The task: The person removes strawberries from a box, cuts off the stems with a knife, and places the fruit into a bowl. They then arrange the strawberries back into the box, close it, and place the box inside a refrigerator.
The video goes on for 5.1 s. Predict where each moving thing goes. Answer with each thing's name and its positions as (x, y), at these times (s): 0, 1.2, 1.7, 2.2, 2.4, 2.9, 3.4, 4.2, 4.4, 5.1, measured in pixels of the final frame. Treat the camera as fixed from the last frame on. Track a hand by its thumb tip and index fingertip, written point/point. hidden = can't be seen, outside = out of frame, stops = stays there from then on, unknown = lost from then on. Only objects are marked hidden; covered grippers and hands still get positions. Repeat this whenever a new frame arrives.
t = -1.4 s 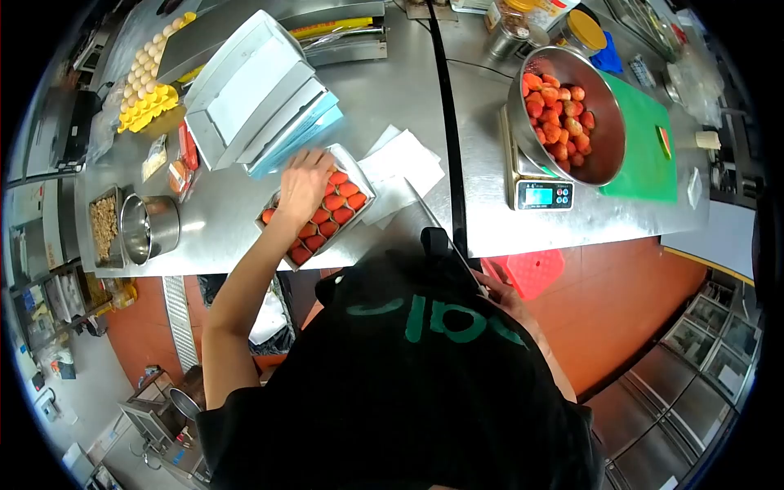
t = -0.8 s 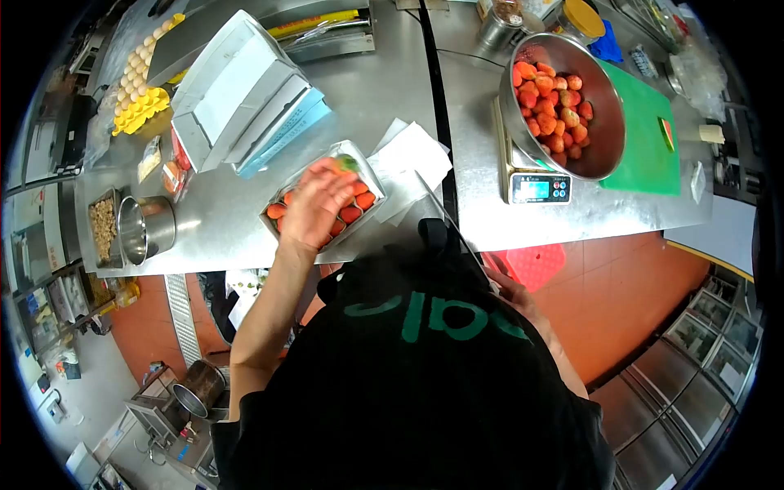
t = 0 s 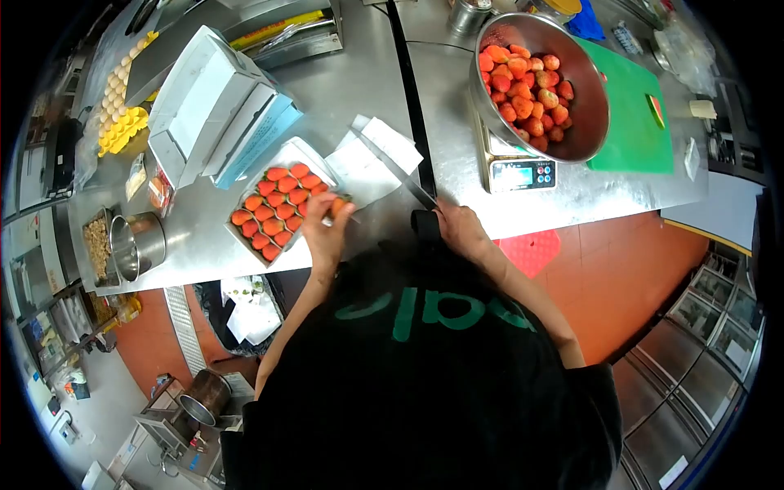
large kitchen knife: (399, 173) (372, 211) (373, 206) (408, 165) (370, 145) (391, 178) (400, 164) (456, 195) (452, 185) (369, 201)
strawberry: (339, 206) (383, 203) (383, 198) (379, 193) (453, 148) hidden hidden hidden hidden hidden
handful of strawberries: hidden hidden hidden hidden hidden hidden (271, 169) (465, 125) (441, 139) (368, 187)
left hand: (350, 205)/(335, 197) (385, 215)/(383, 202) (380, 207)/(380, 197) (377, 197)/(376, 182) (453, 158)/(449, 140) (278, 175)/(278, 163) (282, 173)/(276, 161) (483, 146)/(464, 105) (502, 87)/(478, 63) (374, 198)/(371, 183)
right hand: (434, 214)/(436, 210) (435, 239)/(418, 208) (431, 227)/(409, 193) (441, 200)/(436, 188) (425, 207)/(425, 217) (422, 210)/(416, 205) (427, 201)/(424, 205) (463, 203)/(463, 217) (456, 207)/(457, 222) (426, 231)/(413, 196)

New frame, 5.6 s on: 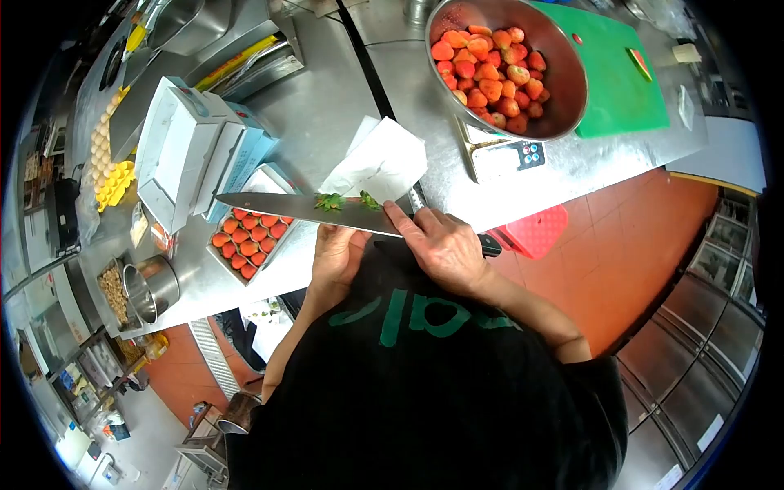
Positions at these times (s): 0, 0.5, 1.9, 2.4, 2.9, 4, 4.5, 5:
large kitchen knife: (350, 216) (411, 205) (385, 188) (380, 183) (343, 221) (398, 195) (389, 190) (382, 185)
handful of strawberries: (364, 192) (382, 181) hidden hidden hidden hidden hidden hidden
handful of strawberries: hidden hidden (247, 200) (251, 210) (365, 208) (355, 221) hidden hidden
left hand: (357, 215)/(353, 201) (378, 190)/(385, 167) (273, 221)/(269, 213) (248, 219)/(244, 201) (358, 225)/(359, 198) (355, 229)/(353, 215) (408, 160)/(368, 124) (225, 255)/(222, 252)
right hand: (414, 233)/(387, 199) (429, 215)/(421, 197) (429, 221)/(417, 206) (429, 224)/(412, 204) (406, 242)/(381, 212) (434, 216)/(419, 197) (427, 212)/(425, 203) (424, 221)/(419, 208)

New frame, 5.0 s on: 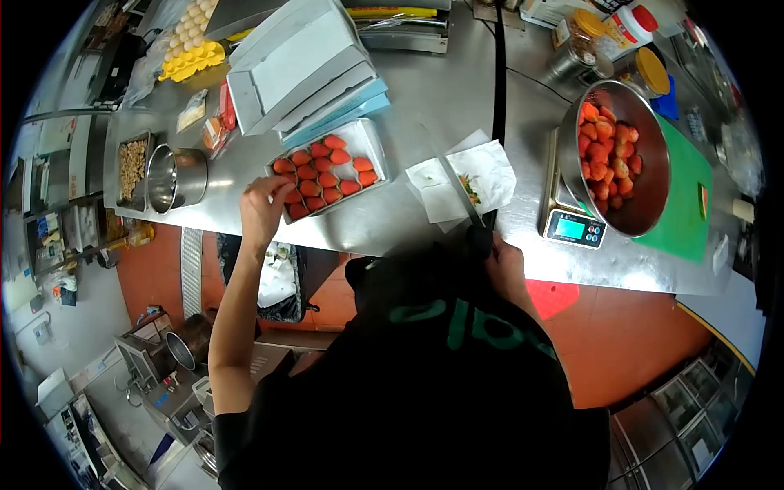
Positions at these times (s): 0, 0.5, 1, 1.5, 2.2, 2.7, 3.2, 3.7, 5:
large kitchen knife: (463, 196) (460, 196) (460, 197) (459, 202) (471, 198) (457, 208) (455, 213) (457, 213) (487, 158)
handful of strawberries: hidden hidden hidden hidden (364, 162) (457, 213) (462, 212) (457, 211) (447, 214)
left hand: (288, 184)/(286, 180) (306, 198)/(310, 187) (305, 193)/(312, 183) (333, 151)/(336, 142) (358, 163)/(363, 148) (449, 213)/(456, 205) (446, 214)/(453, 205) (448, 213)/(453, 199) (456, 189)/(458, 209)
right hand: (485, 246)/(485, 233) (486, 252)/(483, 238) (483, 251)/(483, 244) (488, 254)/(483, 240) (490, 244)/(486, 224) (491, 259)/(493, 222) (491, 257)/(494, 221) (492, 253)/(496, 219) (479, 194)/(495, 178)

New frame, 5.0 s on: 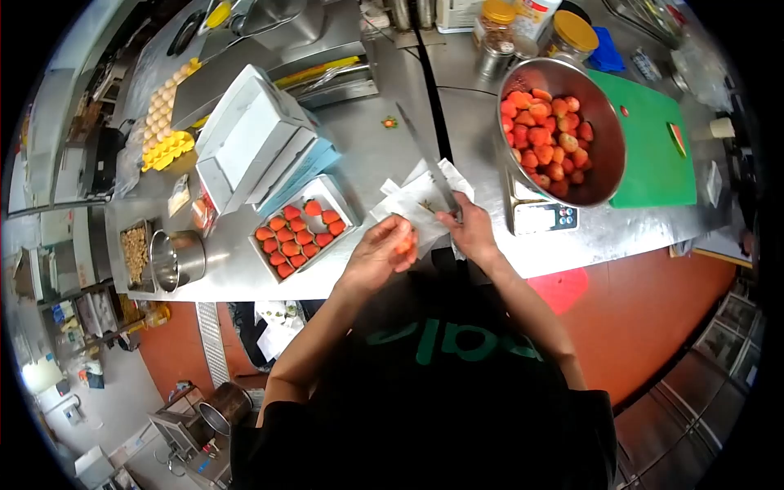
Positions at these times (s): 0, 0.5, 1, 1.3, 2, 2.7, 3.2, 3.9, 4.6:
large kitchen knife: (439, 179) (440, 184) (443, 170) (458, 162) (466, 175) (448, 191) (444, 195) (446, 211) (369, 245)
left hand: (404, 218)/(413, 235) (561, 178)/(511, 114) (263, 246)/(260, 241) (228, 275)/(227, 273) (267, 263)/(260, 259) (267, 245)/(267, 242) (293, 234)/(293, 225) (320, 223)/(322, 206) (385, 244)/(376, 227)
right hand: (439, 214)/(452, 195) (439, 222)/(452, 205) (439, 206)/(449, 185) (453, 205)/(455, 198) (460, 222)/(463, 214) (450, 231)/(453, 220) (448, 231)/(453, 221) (447, 242)/(454, 228) (427, 276)/(414, 255)

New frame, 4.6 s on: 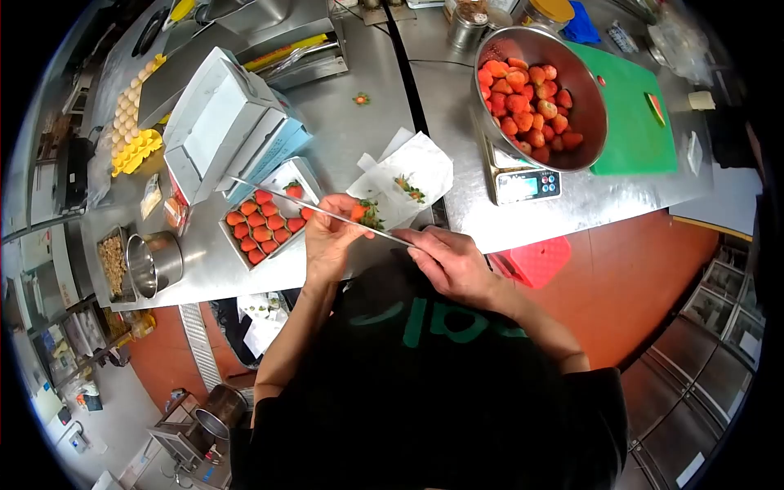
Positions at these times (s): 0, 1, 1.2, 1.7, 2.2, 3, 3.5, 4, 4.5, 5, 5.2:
large kitchen knife: (349, 222) (381, 194) (359, 222) (362, 227) (424, 197) (414, 200) (419, 198) (393, 205) (360, 214) (360, 227) (362, 230)
handful of strawberries: (361, 213) (383, 224) (378, 218) (382, 217) (406, 195) hidden hidden hidden hidden hidden hidden
handful of strawberries: hidden hidden hidden hidden hidden hidden (282, 191) (328, 205) (349, 210) (370, 216) (370, 216)
left hand: (366, 222)/(355, 204) (384, 229)/(379, 210) (385, 228)/(378, 208) (379, 230)/(378, 214) (392, 192)/(407, 172) (307, 216)/(310, 202) (283, 196)/(281, 177) (321, 212)/(325, 195) (367, 230)/(371, 217) (363, 229)/(363, 214) (361, 226)/(367, 215)
right hand: (414, 250)/(398, 229) (428, 232)/(419, 216) (426, 250)/(407, 221) (431, 251)/(408, 218) (446, 219)/(439, 201) (446, 235)/(442, 221) (447, 237)/(443, 221) (426, 234)/(418, 214) (429, 244)/(406, 214) (425, 249)/(402, 220) (427, 250)/(403, 221)

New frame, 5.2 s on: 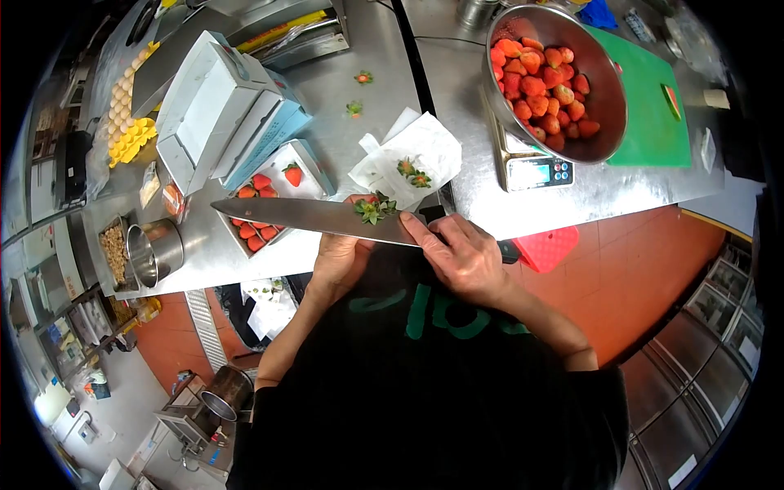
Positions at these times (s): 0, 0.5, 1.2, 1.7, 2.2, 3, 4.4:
large kitchen knife: (361, 222) (409, 189) (457, 213) (449, 166) (452, 173) (450, 170) (424, 147)
white paper towel: (409, 158) (409, 158) (409, 158) (409, 158) (409, 158) (409, 158) (392, 162)
handful of strawberries: (371, 203) (391, 200) (450, 170) hidden hidden hidden hidden
leafy strawberry top with red flesh: (363, 77) (363, 77) (363, 77) (363, 77) (363, 77) (363, 77) (377, 149)
left hand: (362, 214)/(369, 202) (383, 206)/(395, 183) (447, 173)/(451, 164) (337, 122)/(329, 106) (347, 123)/(353, 113) (342, 181)/(341, 177) (352, 176)/(347, 163)
right hand: (431, 243)/(405, 213) (459, 225)/(444, 194) (458, 220)/(448, 198) (465, 205)/(459, 202) (467, 211)/(460, 212) (468, 215)/(462, 209) (443, 172)/(438, 182)

